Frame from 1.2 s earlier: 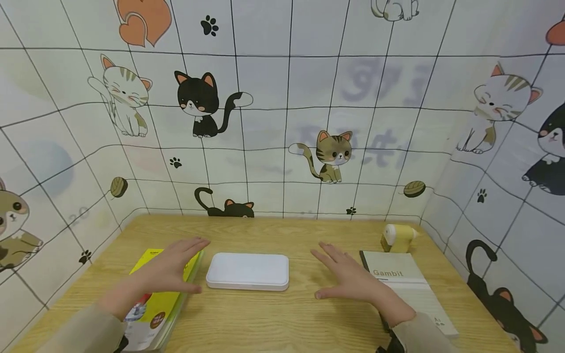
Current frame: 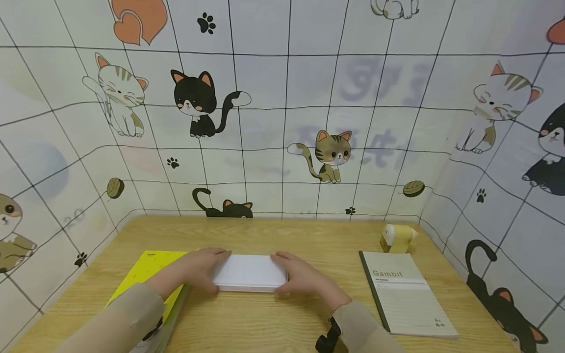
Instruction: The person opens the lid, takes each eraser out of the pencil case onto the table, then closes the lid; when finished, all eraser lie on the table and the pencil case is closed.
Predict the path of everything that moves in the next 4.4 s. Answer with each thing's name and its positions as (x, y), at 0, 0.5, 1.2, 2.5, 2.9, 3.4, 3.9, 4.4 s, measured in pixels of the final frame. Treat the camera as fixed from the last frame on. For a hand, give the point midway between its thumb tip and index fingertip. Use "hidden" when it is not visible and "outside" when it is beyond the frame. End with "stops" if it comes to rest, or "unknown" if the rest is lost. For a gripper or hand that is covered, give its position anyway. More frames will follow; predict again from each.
white plastic pencil case: (250, 272) (250, 272) (248, 270) (249, 259) stops
left hand: (228, 270) (228, 271) (229, 260) (214, 249) (218, 257) (220, 261) stops
right hand: (276, 273) (276, 275) (277, 266) (288, 240) (289, 242) (289, 243) stops

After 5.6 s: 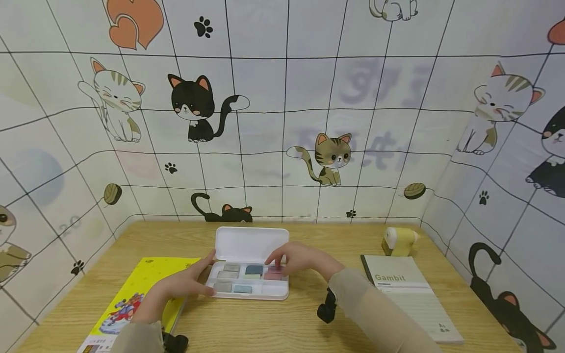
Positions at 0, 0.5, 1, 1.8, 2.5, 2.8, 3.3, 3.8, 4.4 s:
pink eraser: (273, 277) (273, 277) (273, 276) (273, 277) (273, 277) (273, 276) (272, 275) (275, 268) (289, 260)
right hand: (278, 270) (278, 275) (278, 276) (276, 277) (275, 277) (276, 276) (275, 276) (278, 267) (293, 261)

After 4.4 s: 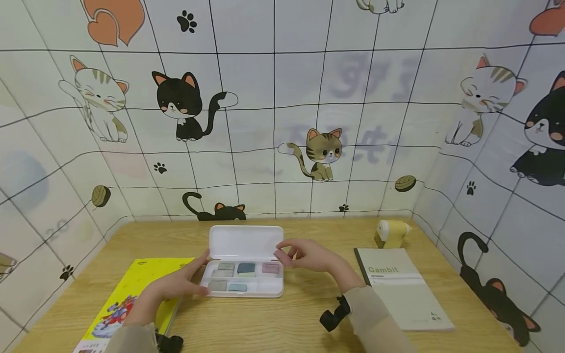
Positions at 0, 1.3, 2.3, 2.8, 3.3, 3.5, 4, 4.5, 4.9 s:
pink eraser: (282, 257) (303, 249) (302, 260) (302, 262) (301, 263) (301, 264) (302, 266) (302, 266) hidden
right hand: (286, 257) (306, 251) (304, 262) (305, 264) (305, 266) (305, 266) (307, 261) (294, 259) (279, 268)

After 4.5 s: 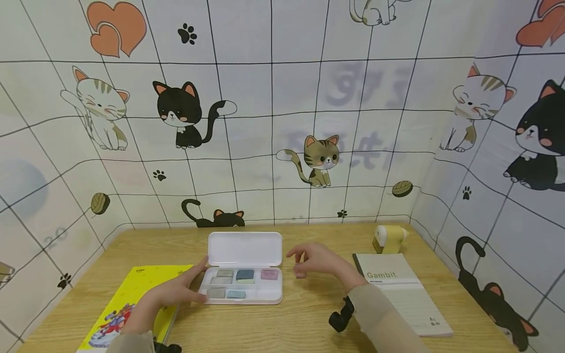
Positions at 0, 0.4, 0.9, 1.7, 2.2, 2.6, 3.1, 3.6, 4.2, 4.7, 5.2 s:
light purple eraser: (269, 275) (269, 275) (269, 275) (269, 275) (267, 274) (268, 274) (267, 275) (267, 275) (276, 268) (290, 264) (309, 257)
right hand: (293, 264) (277, 274) (274, 276) (272, 279) (270, 280) (271, 279) (270, 279) (269, 277) (278, 267) (293, 264) (310, 256)

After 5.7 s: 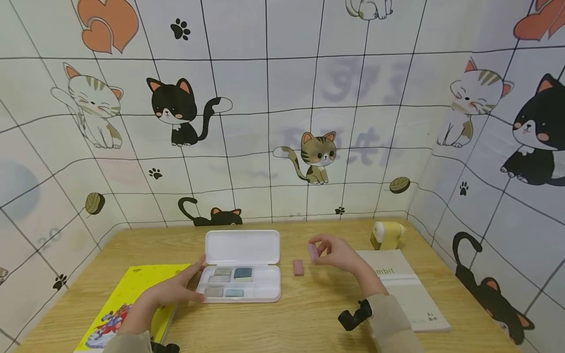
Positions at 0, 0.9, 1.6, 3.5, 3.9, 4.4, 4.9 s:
light purple eraser: (313, 252) (313, 261) stops
right hand: (314, 253) (314, 263) (313, 268) (276, 264) (258, 272) (249, 276) (247, 279)

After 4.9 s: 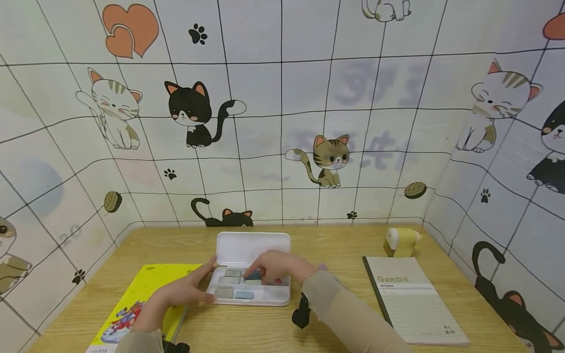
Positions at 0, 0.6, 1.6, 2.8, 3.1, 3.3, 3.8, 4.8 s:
pale green eraser: (253, 282) (253, 281) (259, 277) (287, 268) (301, 267) (312, 266) (329, 265) (337, 269)
right hand: (257, 281) (258, 283) (264, 276) (290, 270) (305, 269) (315, 268) (333, 267) (340, 272)

